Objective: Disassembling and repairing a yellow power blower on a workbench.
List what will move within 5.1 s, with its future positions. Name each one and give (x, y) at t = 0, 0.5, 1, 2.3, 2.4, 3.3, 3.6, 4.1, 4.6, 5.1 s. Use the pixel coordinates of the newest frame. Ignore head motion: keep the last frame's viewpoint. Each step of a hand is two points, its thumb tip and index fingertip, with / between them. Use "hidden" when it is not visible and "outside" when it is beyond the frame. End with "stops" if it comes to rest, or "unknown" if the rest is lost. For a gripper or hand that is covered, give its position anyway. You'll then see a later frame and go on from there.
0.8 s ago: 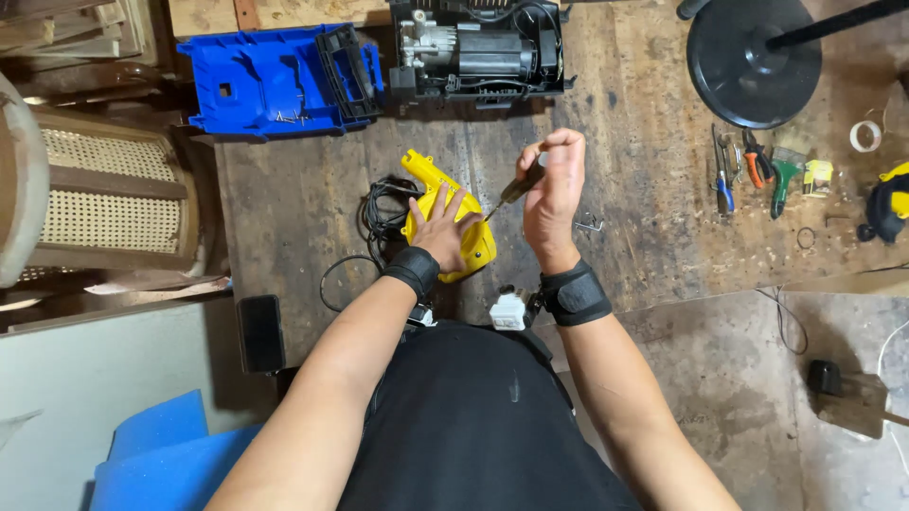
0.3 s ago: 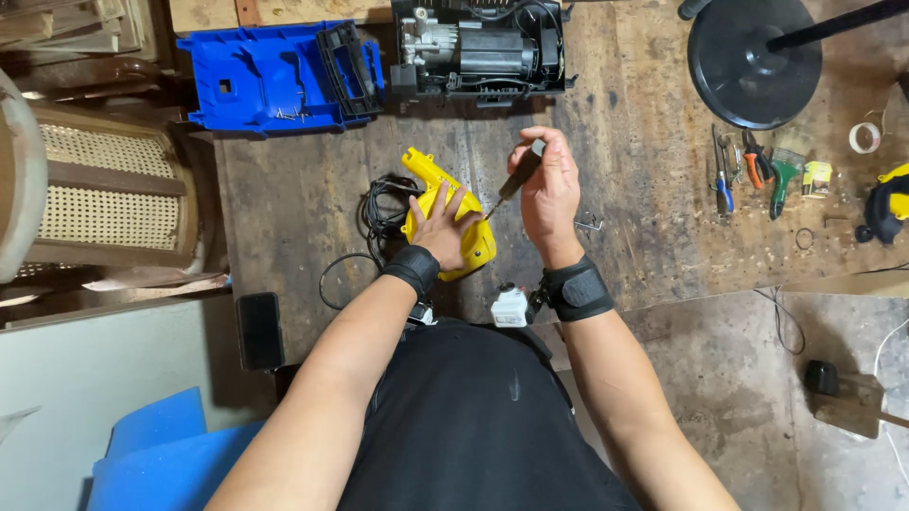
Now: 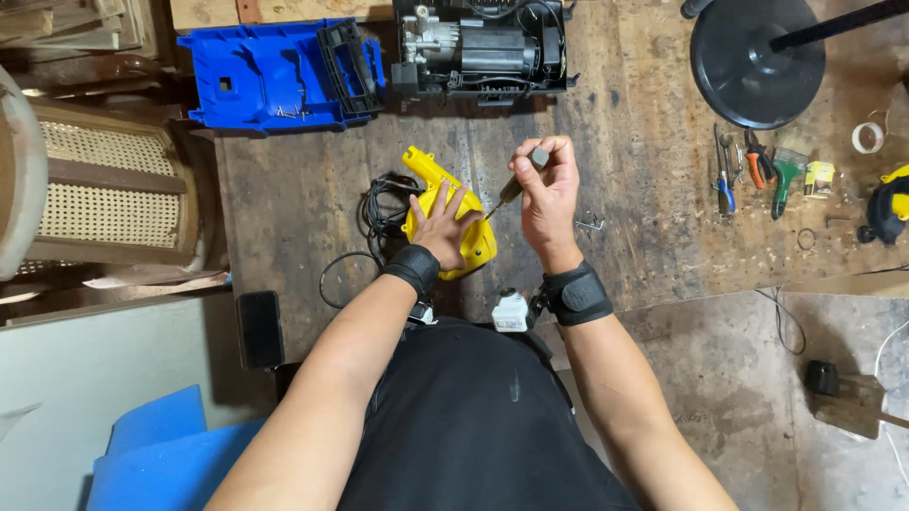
brown-handled screwdriver: (513, 187) (515, 186) (517, 180) (517, 228) (516, 228) (525, 239) stops
right hand: (520, 159)/(538, 149) (533, 159)/(538, 143) (564, 150)/(526, 139) (494, 219)/(497, 218) (491, 221)/(498, 219) (491, 228)/(493, 222) (489, 223)/(494, 223) (492, 231)/(491, 220) (492, 226)/(500, 227) (491, 227)/(493, 222)

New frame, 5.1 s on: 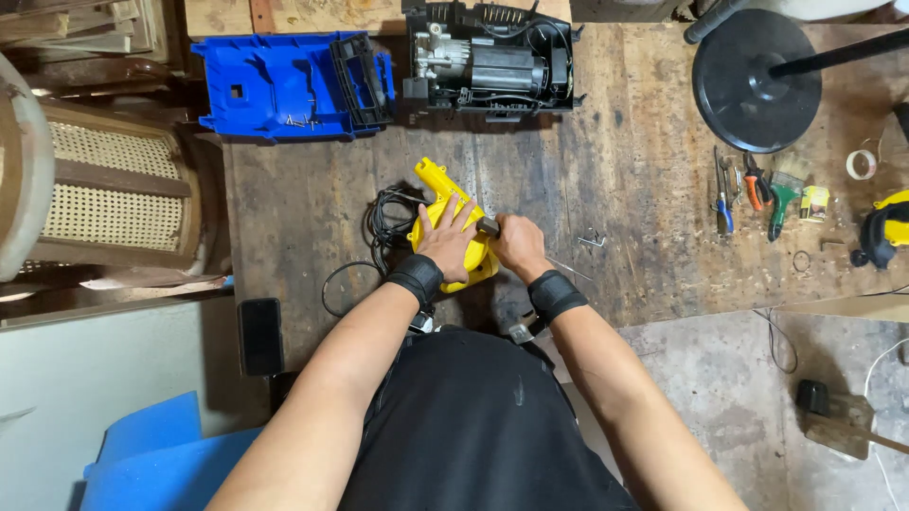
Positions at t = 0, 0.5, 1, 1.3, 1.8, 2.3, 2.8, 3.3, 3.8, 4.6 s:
yellow power blower: (454, 230) (455, 230) (455, 231) (453, 230) (452, 231) (452, 230) (446, 230) (444, 234) (435, 245) (434, 243)
brown-handled screwdriver: (527, 248) (525, 249) (524, 248) (527, 250) (526, 251) (527, 251) (575, 267) (600, 290) (584, 271) (599, 291)
left hand: (462, 280)/(476, 222) (461, 281)/(483, 218) (462, 281)/(477, 222) (460, 280)/(477, 220) (458, 281)/(482, 218) (458, 278)/(480, 218) (452, 275)/(474, 218) (454, 280)/(464, 214) (452, 287)/(445, 217) (454, 284)/(446, 214)
right hand: (493, 235)/(496, 230) (493, 235)/(503, 233) (495, 235)/(501, 234) (495, 238)/(497, 233) (493, 236)/(504, 234) (497, 236)/(499, 231) (554, 253)/(560, 246) (581, 269)/(589, 265) (570, 252)/(573, 250) (597, 246)/(592, 266)

